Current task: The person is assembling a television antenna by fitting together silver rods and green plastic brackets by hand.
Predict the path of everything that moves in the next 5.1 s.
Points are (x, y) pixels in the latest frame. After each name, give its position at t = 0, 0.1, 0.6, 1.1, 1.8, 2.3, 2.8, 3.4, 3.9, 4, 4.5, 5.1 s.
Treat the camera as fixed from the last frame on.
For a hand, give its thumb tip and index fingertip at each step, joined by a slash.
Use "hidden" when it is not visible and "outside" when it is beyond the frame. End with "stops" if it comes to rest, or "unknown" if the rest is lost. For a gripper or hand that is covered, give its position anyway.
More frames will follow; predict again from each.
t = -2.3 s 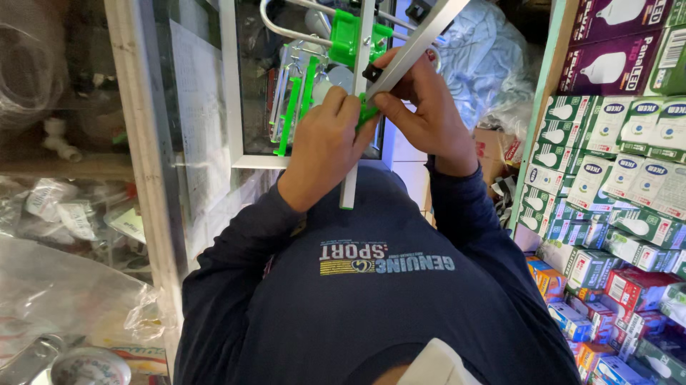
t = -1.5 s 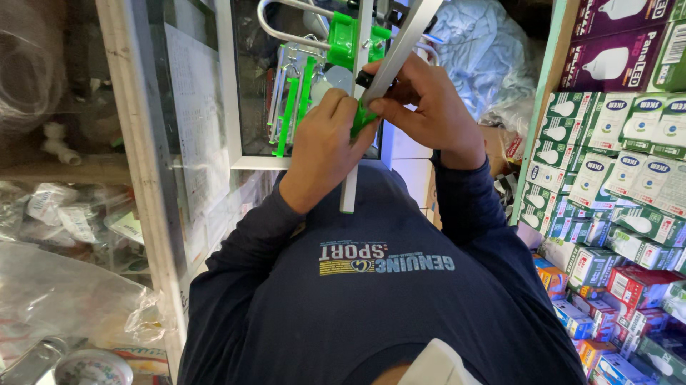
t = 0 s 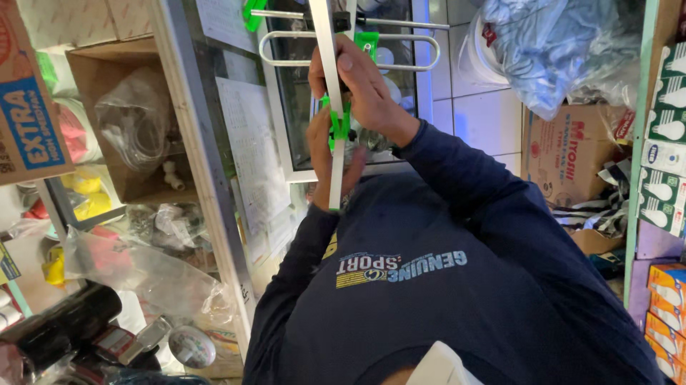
silver TV antenna with green brackets: (336, 86) (329, 82) (299, 7) outside outside outside outside outside outside outside outside outside
left hand: (359, 145)/(332, 113) (347, 122)/(323, 90) (308, 41)/(293, 17) (263, 9)/outside (235, 7)/outside (257, 14)/outside (260, 19)/outside (267, 22)/outside (322, 53)/(300, 29) (335, 60)/(307, 36) (370, 49)/(349, 29) (382, 65)/(360, 47)
right hand: (348, 59)/(320, 73) (340, 56)/(312, 65) outside outside outside outside outside outside (364, 25)/outside (371, 24)/(365, 9) (374, 26)/(356, 2) (366, 54)/(359, 24)

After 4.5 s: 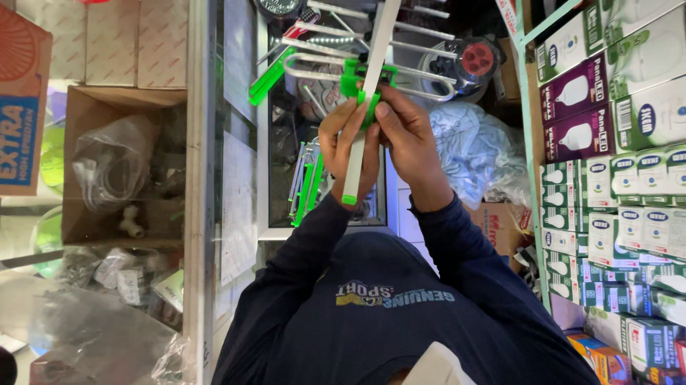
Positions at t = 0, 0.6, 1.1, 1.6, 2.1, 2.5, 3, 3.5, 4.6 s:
silver TV antenna with green brackets: (371, 80) (368, 81) (373, 93) (391, 103) (410, 117) (460, 110) (502, 80) (530, 58) (518, 65)
left hand: (375, 123)/(363, 106) (377, 137)/(363, 121) (388, 165)/(366, 134) (362, 115)/(382, 135) (413, 135)/(434, 150) (469, 143)/(473, 158) (520, 98)/(501, 100) (565, 67)/(539, 50) (539, 60)/(530, 49)
right hand: (382, 107)/(367, 88) (368, 127)/(363, 104) (368, 145)/(374, 124) (388, 150)/(392, 130) (393, 181)/(401, 164) (436, 187)/(461, 164) (491, 146)/(472, 139) (518, 104)/(514, 86) (531, 90)/(530, 71)

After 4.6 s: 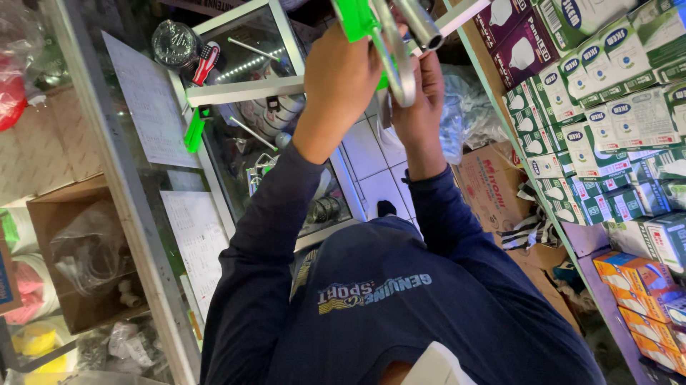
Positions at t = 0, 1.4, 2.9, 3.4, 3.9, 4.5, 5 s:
silver TV antenna with green brackets: (386, 43) (352, 59) (339, 55) (284, 59) (295, 47) (255, 58) (260, 75)
left hand: (395, 35)/(385, 27) (374, 39)/(351, 42) (307, 101)/(306, 68) (264, 95)/(265, 69) (284, 84)/(294, 70) (245, 80)/(258, 73) (275, 90)/(266, 86)
right hand: (414, 59)/(407, 40) (387, 78)/(379, 68) (326, 98)/(326, 79) (327, 82)/(321, 66) (324, 77)/(319, 61) (364, 21)/outside (352, 24)/(343, 34)

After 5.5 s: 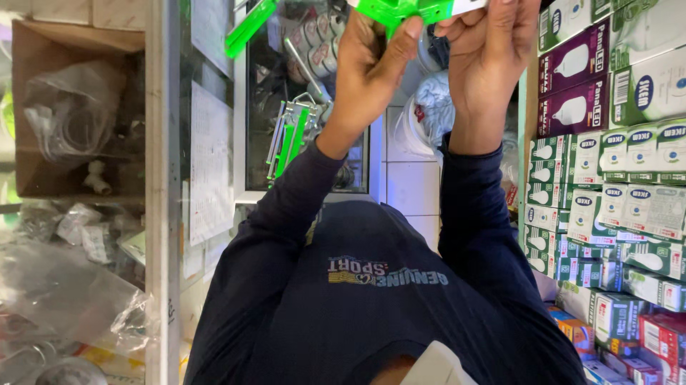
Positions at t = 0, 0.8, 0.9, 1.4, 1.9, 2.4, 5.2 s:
silver TV antenna with green brackets: (405, 9) (291, 99) (303, 104) (335, 100) (323, 113) (317, 137) (292, 159)
clear plastic bag: (66, 294) (66, 294) (66, 294) (66, 294) (66, 294) (66, 294) (151, 136)
left hand: (412, 27)/(404, 19) (291, 112)/(287, 105) (302, 121)/(298, 115) (328, 123)/(323, 121) (308, 160)/(306, 161) (297, 191)/(293, 188) (297, 178)/(289, 168)
right hand: outside (348, 114)/(345, 108) (337, 123)/(337, 110) (329, 163)/(326, 143) (343, 201)/(334, 183) (327, 261)/(306, 240) (191, 82)/(203, 79)

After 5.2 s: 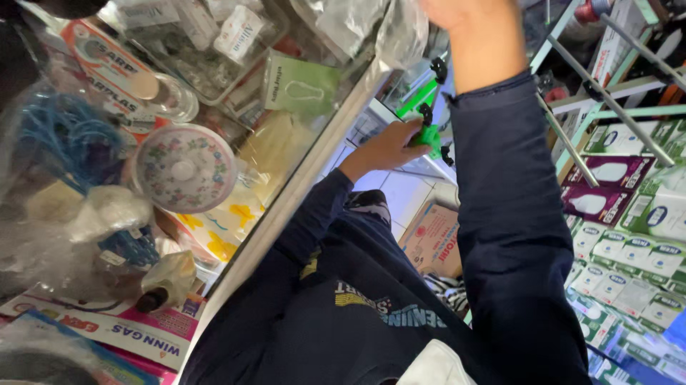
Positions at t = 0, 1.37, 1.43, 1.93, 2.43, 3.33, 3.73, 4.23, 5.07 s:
silver TV antenna with green brackets: (433, 130) (476, 111) (478, 110) (454, 102) (451, 101) (454, 106) (461, 102) stops
clear plastic bag: (359, 30) (648, 174) (653, 188) (587, 154) (485, 116) (508, 121) (508, 121) (508, 121) (523, 134)
left hand: (428, 151)/(420, 136) (447, 134)/(444, 128) (449, 133)/(447, 127) (440, 116)/(437, 113) (433, 118)/(429, 117) (437, 127)/(435, 122) (452, 115)/(452, 114) (455, 108)/(453, 109) (457, 105)/(456, 106)
right hand: (426, 4)/(436, 8) outside outside (577, 151)/(587, 142) (503, 104)/(517, 96) (503, 138)/(515, 123) (563, 159)/(539, 139) (479, 146)/(487, 133) (457, 150)/(475, 134)

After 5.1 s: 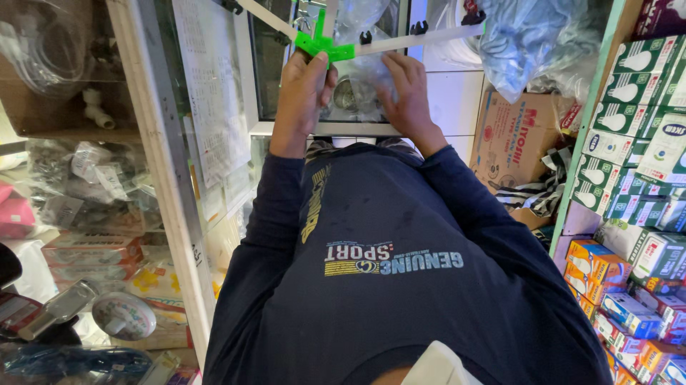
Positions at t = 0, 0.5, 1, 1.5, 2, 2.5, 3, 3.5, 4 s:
silver TV antenna with green brackets: (325, 43) (322, 30) (321, 42) (272, 46) (329, 41) (326, 42) (320, 44) (323, 45) (321, 51)
left hand: (323, 53)/(328, 51) (319, 42)/(324, 41) (322, 63)/(321, 57) (271, 65)/(268, 59) (332, 55)/(334, 55) (322, 55)/(331, 64) (311, 55)/(327, 61) (309, 59)/(332, 63) (279, 67)/(335, 69)

